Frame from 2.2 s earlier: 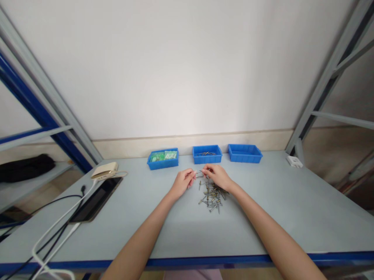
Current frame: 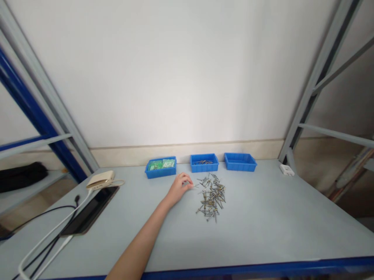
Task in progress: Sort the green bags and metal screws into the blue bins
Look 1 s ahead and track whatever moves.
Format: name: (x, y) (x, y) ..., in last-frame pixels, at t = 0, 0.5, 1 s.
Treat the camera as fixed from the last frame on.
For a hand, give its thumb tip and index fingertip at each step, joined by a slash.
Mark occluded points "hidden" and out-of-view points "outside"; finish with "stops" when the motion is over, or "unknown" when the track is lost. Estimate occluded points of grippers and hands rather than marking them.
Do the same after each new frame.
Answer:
metal screw: (192, 185) (190, 179) (187, 178)
left hand: (194, 186)/(192, 186) (188, 179)/(185, 181) (186, 178)/(184, 178)

